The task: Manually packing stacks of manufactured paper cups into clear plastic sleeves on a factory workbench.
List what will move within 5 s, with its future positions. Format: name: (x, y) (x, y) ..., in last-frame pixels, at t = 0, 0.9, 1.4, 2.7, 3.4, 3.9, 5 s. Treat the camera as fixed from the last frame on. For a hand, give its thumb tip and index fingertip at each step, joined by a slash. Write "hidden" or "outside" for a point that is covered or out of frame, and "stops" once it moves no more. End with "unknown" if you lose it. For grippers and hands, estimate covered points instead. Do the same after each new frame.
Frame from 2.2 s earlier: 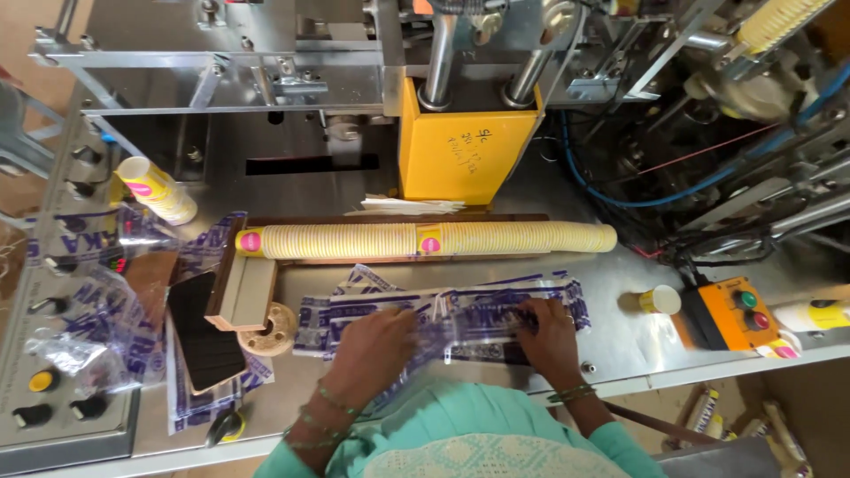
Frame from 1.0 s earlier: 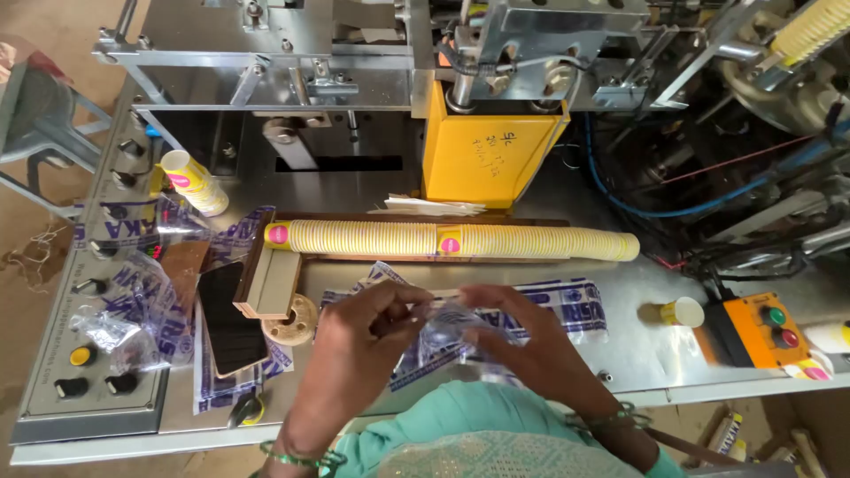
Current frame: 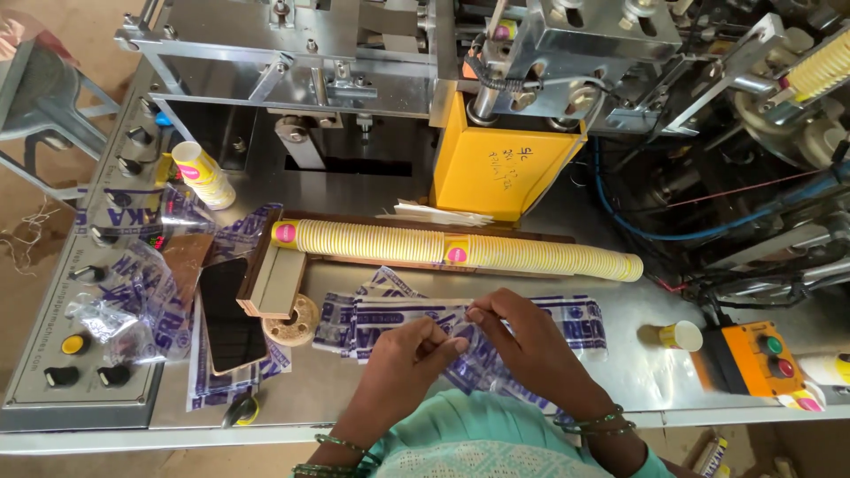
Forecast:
stack of yellow paper cups: (359, 242) (359, 242) (359, 242) (471, 295) (459, 322) (472, 301) (630, 413)
clear purple-printed plastic sleeve: (471, 358) (467, 362) (464, 350) (407, 234) (444, 256) (458, 276) (612, 372)
left hand: (460, 345)/(442, 352) (463, 344)/(445, 356) (460, 328)/(449, 324) (426, 246)/(432, 237) (448, 348)/(454, 334) (531, 366)/(529, 355) (588, 371)/(595, 341)
right hand: (474, 317)/(477, 314) (468, 328)/(474, 316) (483, 331)/(491, 336) (452, 252)/(452, 188) (481, 377)/(475, 322) (510, 366)/(525, 294) (698, 300)/(676, 289)

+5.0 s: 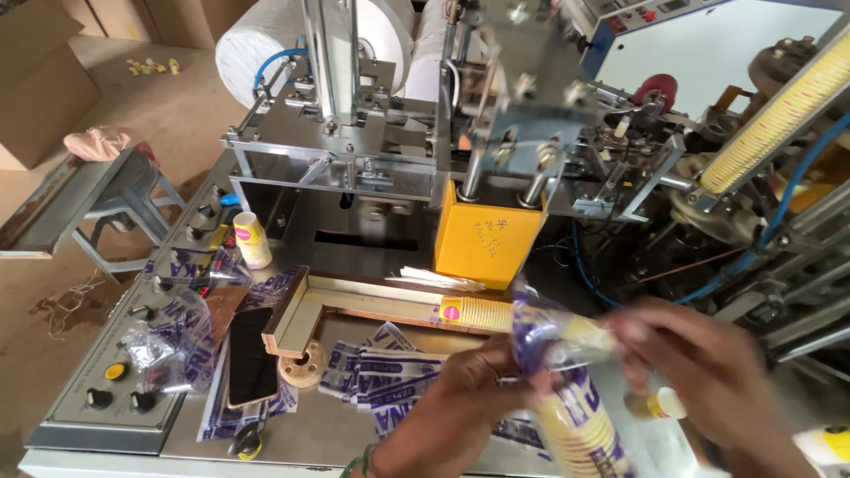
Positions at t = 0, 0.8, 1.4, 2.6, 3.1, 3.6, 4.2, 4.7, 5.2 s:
stack of yellow paper cups: (574, 422) (488, 407) (469, 428) (442, 438) outside hidden hidden hidden hidden
clear purple-printed plastic sleeve: (564, 398) (485, 389) (470, 421) (447, 437) outside hidden hidden hidden hidden
stack of yellow paper cups: (494, 315) (494, 315) (494, 315) (494, 315) (494, 315) (506, 333) (383, 311) (376, 300) (369, 299)
left hand: (537, 384)/(543, 363) (502, 379)/(496, 355) (462, 375)/(476, 383) (449, 430)/(460, 422) outside/(318, 446) outside (400, 359)/(395, 361) (439, 324)/(438, 308) (422, 327)/(424, 310)
right hand: (628, 344)/(614, 337) (527, 366)/(519, 360) (495, 368)/(489, 342) (477, 403)/(473, 393) (570, 352)/(578, 350) (593, 346)/(610, 339) (467, 340)/(472, 316) (443, 338)/(447, 306) (469, 336)/(474, 305)

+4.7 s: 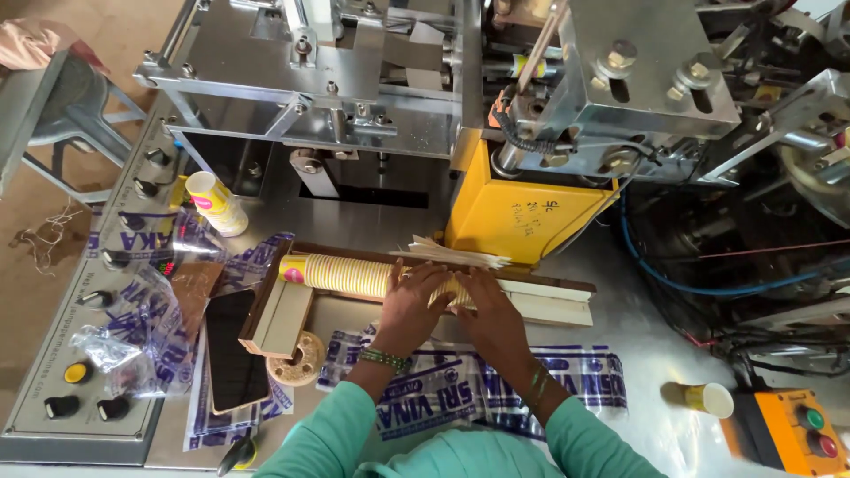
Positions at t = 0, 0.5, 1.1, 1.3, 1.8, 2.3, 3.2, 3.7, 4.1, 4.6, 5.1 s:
stack of yellow paper cups: (372, 279) (363, 276) (367, 275) (362, 275) (373, 297) stops
short stack of yellow paper cups: hidden (488, 290) (482, 287) (508, 295) (552, 335) stops
clear purple-printed plastic sleeve: (485, 385) (485, 385) (485, 385) (485, 385) (456, 376) (454, 375) (542, 378) (768, 371) outside (541, 380) (517, 398)
left hand: (451, 294)/(450, 275) (430, 298)/(433, 278) (452, 289)/(442, 268) (441, 301)/(433, 272) (423, 377)/(413, 368) (418, 360)/(397, 375) (409, 347)/(383, 352) (487, 431)/(500, 375) (488, 428)/(502, 373) (476, 360)/(479, 347) (472, 385)/(458, 392)
right hand: (455, 311)/(461, 274) (485, 310)/(493, 274) (458, 304)/(465, 272) (503, 308)/(512, 279) (472, 388)/(471, 356) (472, 385)/(476, 349) (677, 336)/(684, 333) (842, 376)/(836, 370) outside (561, 373)/(564, 355) (516, 390)/(518, 347)

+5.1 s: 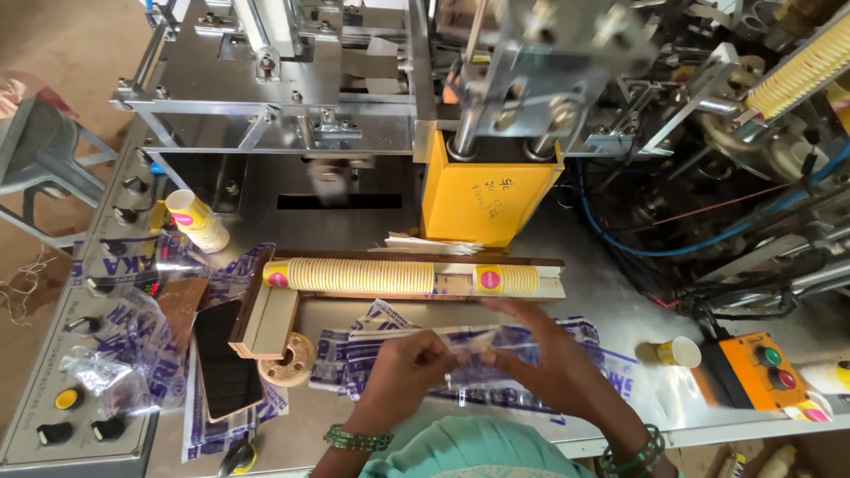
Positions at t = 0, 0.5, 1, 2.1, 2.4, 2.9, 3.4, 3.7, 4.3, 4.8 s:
stack of yellow paper cups: (351, 276) (351, 276) (351, 276) (351, 276) (351, 276) (351, 276) (381, 300) (482, 368) (494, 452) (475, 448)
clear purple-printed plastic sleeve: (498, 361) (491, 374) (486, 375) (472, 364) (473, 368) (407, 343) (312, 359) (402, 325) (392, 230) (451, 358)
left hand: (455, 354)/(442, 363) (467, 362)/(461, 349) (469, 356)/(458, 362) (464, 346)/(451, 350) (465, 338)/(470, 325) (362, 298)/(363, 305) (331, 300)/(328, 301) (419, 288)/(419, 281) (426, 250)/(437, 223) (493, 461)/(489, 452)
right hand: (493, 348)/(491, 310) (485, 331)/(489, 329) (483, 336)/(482, 328) (480, 342)/(486, 342) (486, 341)/(489, 345) (430, 338)/(453, 342) (448, 310)/(460, 306) (455, 300)/(449, 248) (449, 339)/(447, 261) (521, 435)/(494, 409)

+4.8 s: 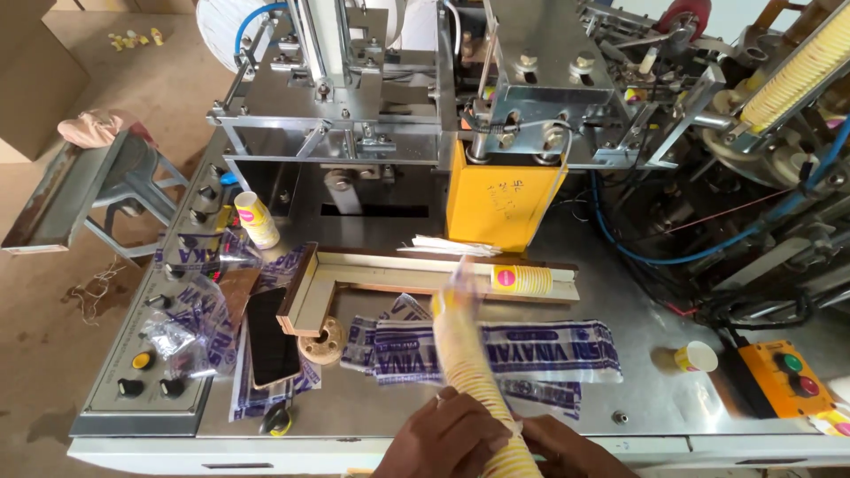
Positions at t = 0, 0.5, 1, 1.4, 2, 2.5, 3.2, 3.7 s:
stack of yellow paper cups: (475, 392) (433, 388) (490, 395) (477, 391) (633, 347) (454, 371) (436, 420) outside
clear purple-printed plastic sleeve: (461, 339) (437, 378) (507, 386) (497, 359) (632, 345) (458, 344) (458, 395) outside
left hand: (498, 436)/(494, 427) (574, 415)/(578, 402) (541, 420)/(526, 346) (518, 370)/(519, 349) (454, 328)/(468, 337) (494, 365)/(484, 334) (461, 375)/(466, 376) outside/(413, 424)
right hand: (529, 432)/(504, 410) (502, 377)/(484, 324) (528, 385)/(524, 405) (582, 405)/(565, 388) (493, 376)/(483, 381) (509, 359)/(503, 362) (486, 346)/(479, 334) (505, 359)/(501, 350)

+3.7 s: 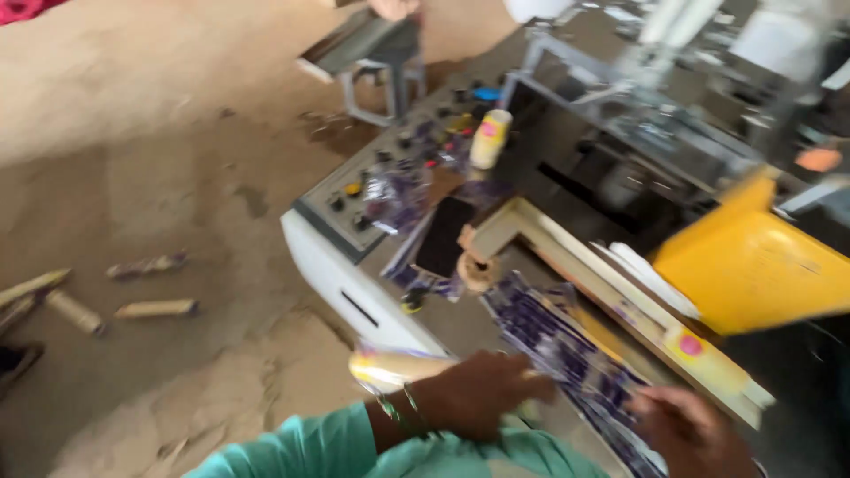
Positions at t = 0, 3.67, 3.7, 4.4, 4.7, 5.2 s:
short stack of yellow paper cups: (711, 364) (711, 364) (711, 364) (511, 228) stops
long stack of yellow paper cups: hidden (744, 403) (736, 390) (650, 333) (633, 316) (639, 318)
right hand: (652, 409)/(648, 398) outside outside (781, 419)/(785, 442) (725, 405)/(758, 408) (614, 325)/(636, 294)

